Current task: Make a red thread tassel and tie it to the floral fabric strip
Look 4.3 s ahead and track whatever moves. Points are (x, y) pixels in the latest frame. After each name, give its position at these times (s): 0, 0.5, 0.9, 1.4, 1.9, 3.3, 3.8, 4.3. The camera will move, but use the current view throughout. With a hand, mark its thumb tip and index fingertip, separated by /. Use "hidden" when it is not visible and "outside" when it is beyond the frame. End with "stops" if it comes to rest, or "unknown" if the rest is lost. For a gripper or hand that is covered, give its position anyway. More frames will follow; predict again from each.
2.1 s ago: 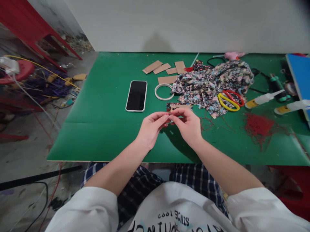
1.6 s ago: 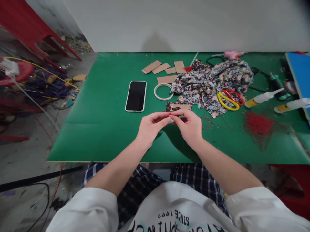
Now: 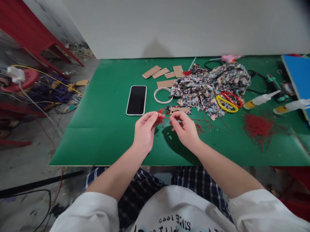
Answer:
left hand: (158, 113)/(160, 115) (163, 116)/(164, 117) (164, 117)/(165, 117) (163, 116)/(164, 117) (160, 115)/(161, 116) (160, 117)/(162, 118) (160, 118)/(163, 119) (162, 119)/(165, 120)
right hand: (171, 119)/(170, 119) (166, 124)/(165, 123) (165, 124)/(164, 124) (167, 122)/(165, 124) (166, 125)/(162, 125) (165, 125)/(163, 124) (164, 126)/(162, 128) (167, 123)/(166, 125)

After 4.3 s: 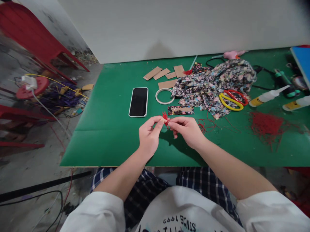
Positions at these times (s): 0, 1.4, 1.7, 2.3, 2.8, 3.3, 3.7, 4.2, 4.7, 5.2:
left hand: (163, 120)/(166, 121) (165, 126)/(166, 124) (165, 125)/(164, 126) (166, 125)/(165, 127) (165, 124)/(165, 123) (165, 124)/(167, 124) (165, 125)/(167, 124) (167, 125)/(167, 127) (167, 125)/(167, 126) (165, 123)/(166, 124)

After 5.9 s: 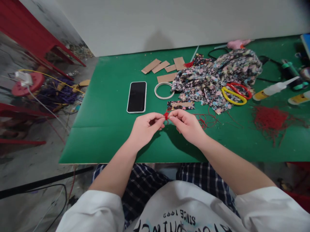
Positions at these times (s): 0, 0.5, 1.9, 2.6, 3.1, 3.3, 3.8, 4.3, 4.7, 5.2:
left hand: (165, 119)/(165, 120) (166, 119)/(165, 120) (164, 121)/(164, 120) (168, 124)/(167, 126) (166, 120)/(166, 123) (165, 120)/(165, 124) (164, 122)/(165, 125) (165, 123)/(163, 126) (163, 122)/(163, 126) (163, 121)/(162, 129)

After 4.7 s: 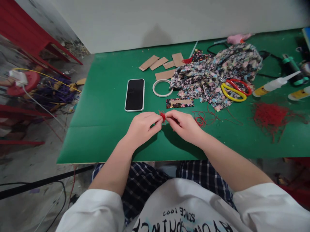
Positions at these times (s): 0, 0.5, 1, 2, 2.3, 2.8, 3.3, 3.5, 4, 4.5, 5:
left hand: (162, 120)/(162, 125) (161, 119)/(160, 127) (160, 118)/(161, 124) (161, 118)/(163, 121) (165, 121)/(164, 120) (163, 119)/(169, 115) (163, 118)/(166, 115) (163, 118)/(165, 115) (161, 116)/(163, 114) (165, 120)/(165, 115) (163, 118)/(163, 116)
right hand: (169, 120)/(164, 121) (170, 121)/(164, 121) (169, 118)/(164, 119) (168, 116)/(165, 118) (167, 117)/(165, 116) (167, 117)/(165, 118) (165, 121)/(163, 111) (166, 119)/(162, 112) (168, 116)/(166, 116) (168, 118)/(167, 119) (170, 115)/(168, 116)

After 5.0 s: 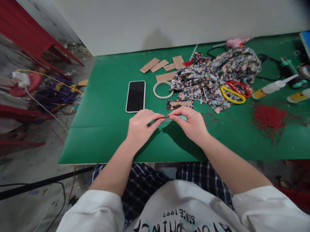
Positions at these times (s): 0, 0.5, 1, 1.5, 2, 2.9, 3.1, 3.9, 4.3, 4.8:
red thread tassel: (161, 119) (161, 120) (163, 120) (162, 120) (160, 117) (159, 129) (159, 127) (152, 136) (153, 136) (160, 136)
left hand: (163, 120)/(163, 118) (164, 122)/(164, 120) (164, 124)/(165, 119) (163, 123)/(164, 119) (161, 120)/(161, 117) (162, 121)/(171, 118) (160, 126)/(167, 117) (160, 138)/(166, 129) (163, 138)/(166, 131) (163, 138)/(166, 135)
right hand: (170, 116)/(168, 118) (173, 112)/(164, 116) (167, 121)/(165, 120) (168, 120)/(167, 120) (172, 115)/(170, 116) (176, 122)/(172, 122) (176, 124)/(171, 125) (181, 137)/(169, 137) (181, 138)/(167, 138) (183, 132)/(167, 122)

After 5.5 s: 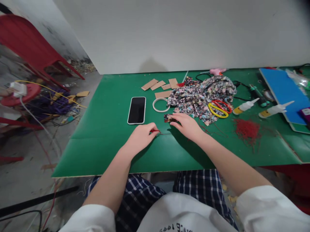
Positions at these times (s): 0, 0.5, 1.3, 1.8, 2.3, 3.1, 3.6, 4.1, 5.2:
red thread tassel: (154, 131) (144, 119) (149, 118) (151, 120) (150, 119) (151, 119) (153, 120) (157, 123) (157, 123)
floral fabric strip with cardboard: (175, 119) (174, 120) (171, 133) (171, 133) (172, 133) (169, 137) (171, 135) (174, 130) (174, 131)
left hand: (159, 132)/(158, 134) (150, 120)/(148, 121) (154, 117)/(153, 118) (155, 119)/(156, 120) (155, 119)/(155, 120) (156, 119)/(156, 119) (157, 120)/(157, 120) (164, 133)/(164, 133) (169, 139)/(167, 140)
right hand: (171, 124)/(169, 120) (175, 128)/(174, 119) (174, 129)/(172, 122) (176, 128)/(169, 124) (177, 130)/(169, 126) (175, 137)/(170, 129) (172, 141)/(171, 129) (175, 137)/(177, 127) (175, 138)/(177, 128)

